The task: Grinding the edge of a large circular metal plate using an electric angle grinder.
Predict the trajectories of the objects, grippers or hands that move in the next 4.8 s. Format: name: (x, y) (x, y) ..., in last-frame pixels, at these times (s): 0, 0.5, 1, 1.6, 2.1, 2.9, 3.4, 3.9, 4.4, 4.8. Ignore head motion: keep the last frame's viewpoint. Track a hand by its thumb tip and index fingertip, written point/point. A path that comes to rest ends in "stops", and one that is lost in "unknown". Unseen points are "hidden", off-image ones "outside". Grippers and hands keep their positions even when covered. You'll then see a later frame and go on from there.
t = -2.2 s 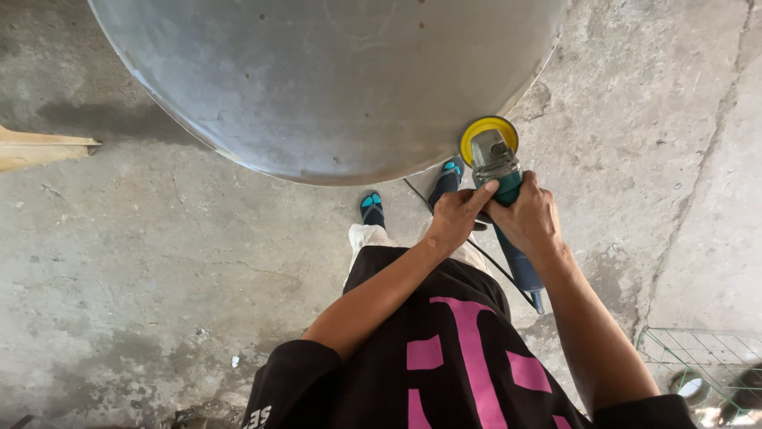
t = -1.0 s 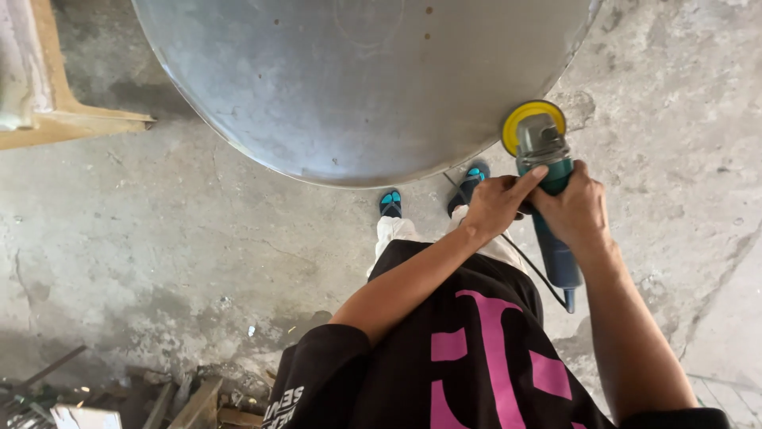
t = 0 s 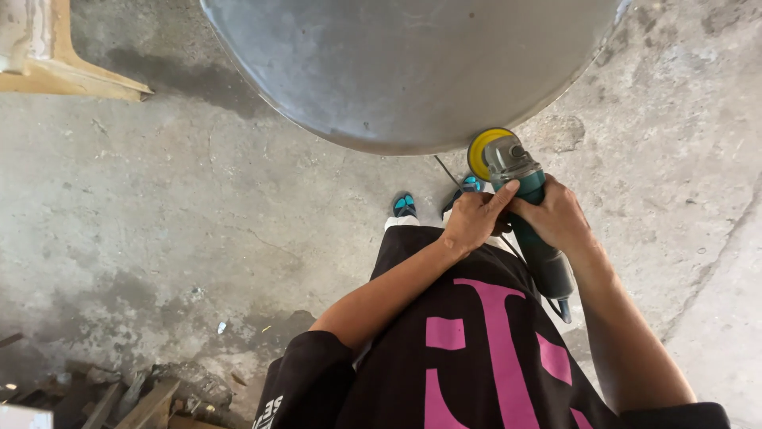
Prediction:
teal angle grinder with yellow disc: (524, 193) (484, 215) (484, 221) (477, 204) (535, 188) (501, 192) (532, 180) (544, 175) (491, 192) (470, 198)
left hand: (514, 185)/(503, 219) (473, 211)/(466, 243) (469, 218)/(461, 243) (466, 204)/(454, 233) (528, 178)/(516, 209) (497, 190)/(489, 221) (529, 177)/(518, 195) (531, 186)/(535, 183) (484, 197)/(477, 219) (466, 200)/(461, 219)
right hand: (510, 199)/(528, 187) (472, 226)/(492, 216) (468, 231)/(490, 222) (466, 216)/(490, 201) (520, 195)/(542, 185) (494, 205)/(509, 188) (521, 193)/(535, 175) (535, 186)/(549, 175) (488, 203)/(500, 187) (466, 213)/(479, 197)

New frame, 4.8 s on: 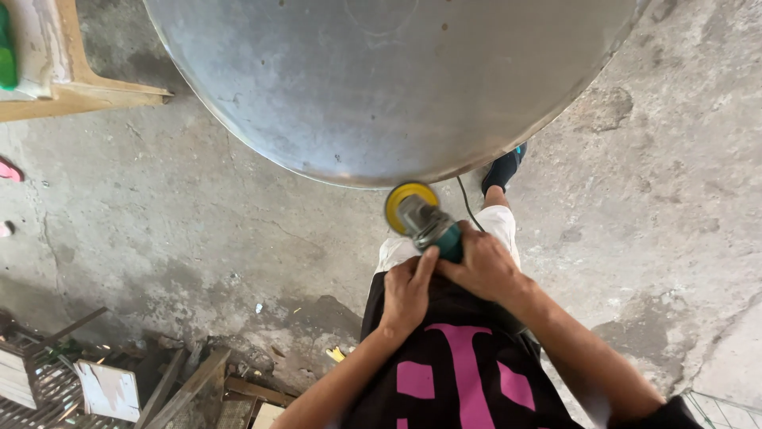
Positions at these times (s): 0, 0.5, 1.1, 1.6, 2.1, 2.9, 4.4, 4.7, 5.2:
teal angle grinder with yellow disc: (444, 241) (438, 238) (419, 240) (443, 236) (469, 233) (446, 237) (424, 239) (393, 241) (465, 231)
left hand: (434, 250)/(435, 264) (427, 245)/(430, 267) (406, 247)/(410, 272) (432, 244)/(434, 261) (458, 251)/(456, 244) (437, 246)/(435, 268) (417, 256)/(419, 259) (379, 251)/(389, 278) (452, 238)/(450, 258)
right hand: (438, 258)/(457, 236) (432, 257)/(453, 231) (411, 257)/(433, 233) (436, 254)/(456, 226) (459, 250)/(481, 226) (439, 255)/(458, 228) (419, 256)/(432, 231) (385, 260)/(411, 234) (452, 246)/(477, 215)

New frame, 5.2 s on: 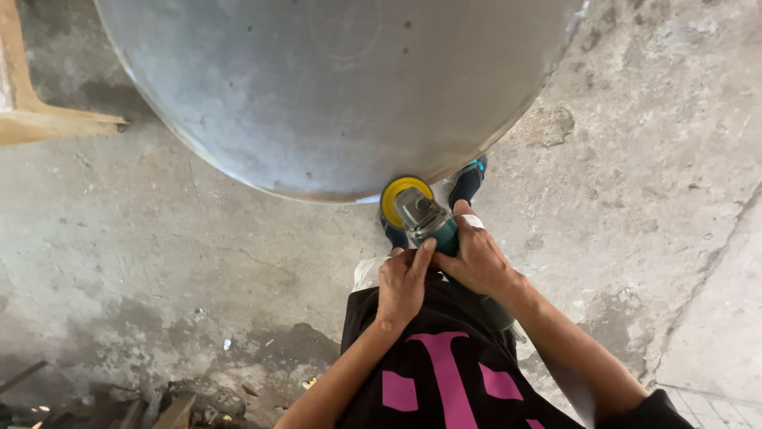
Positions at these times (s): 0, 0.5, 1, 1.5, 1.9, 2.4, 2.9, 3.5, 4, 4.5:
teal angle grinder with yellow disc: (441, 236) (537, 193) (528, 200) (535, 197) (526, 205) (575, 163) (591, 161) (507, 210) (514, 202) (518, 197)
left hand: (429, 242)/(428, 263) (530, 193)/(512, 221) (533, 198)/(513, 230) (522, 205)/(518, 203) (504, 226)/(510, 216) (571, 161)/(557, 177) (592, 147)/(559, 182) (505, 196)/(466, 223) (518, 184)/(476, 210) (517, 183)/(473, 207)
right hand: (429, 251)/(451, 220) (521, 205)/(541, 193) (516, 217)/(535, 198) (523, 211)/(544, 197) (512, 221)/(537, 202) (558, 175)/(577, 164) (568, 169)/(592, 170) (486, 216)/(512, 217) (490, 210)/(513, 214) (496, 203)/(519, 207)

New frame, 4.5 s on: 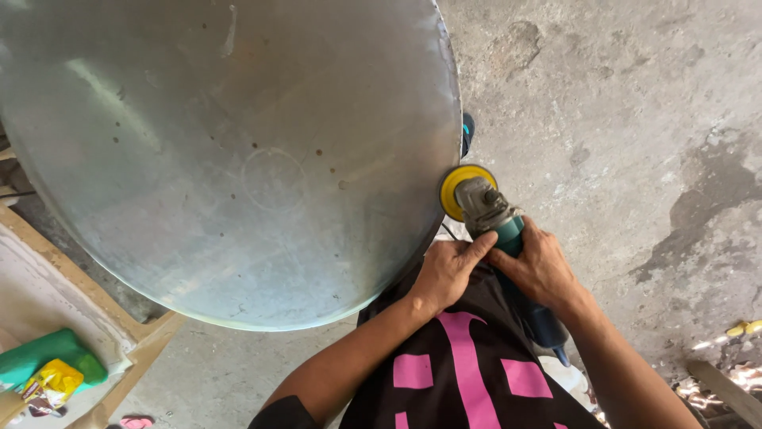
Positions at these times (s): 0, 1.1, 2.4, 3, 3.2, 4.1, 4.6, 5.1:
teal angle grinder with yellow disc: (504, 236) (487, 269) (446, 323) (471, 287) (488, 250) (501, 234) (503, 208) (508, 210)
left hand: (490, 241)/(472, 269) (473, 276)/(467, 295) (431, 334)/(421, 347) (460, 293)/(454, 306) (475, 254)/(467, 276) (489, 237)/(480, 258) (491, 210)/(481, 237) (495, 208)/(482, 237)
right hand: (489, 250)/(514, 232) (473, 281)/(499, 261) (432, 331)/(455, 312) (456, 295)/(482, 281) (469, 262)/(500, 249) (488, 248)/(512, 230) (486, 224)/(512, 206) (491, 225)/(514, 207)

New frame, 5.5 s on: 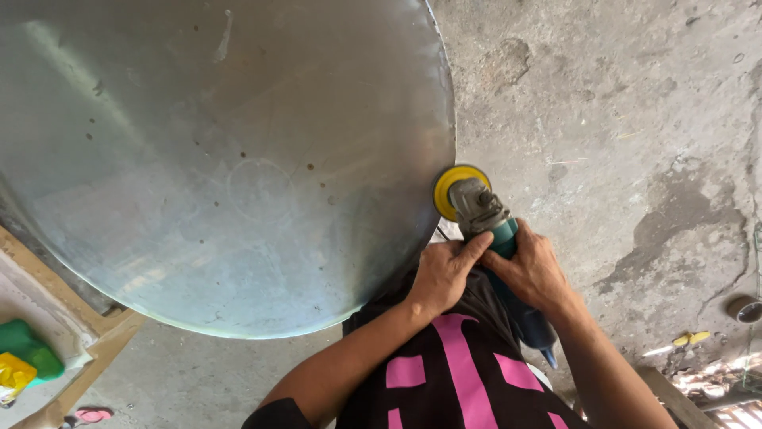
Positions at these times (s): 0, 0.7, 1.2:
left hand: (487, 236)/(473, 261) (485, 232)/(472, 259) (491, 251)/(474, 276)

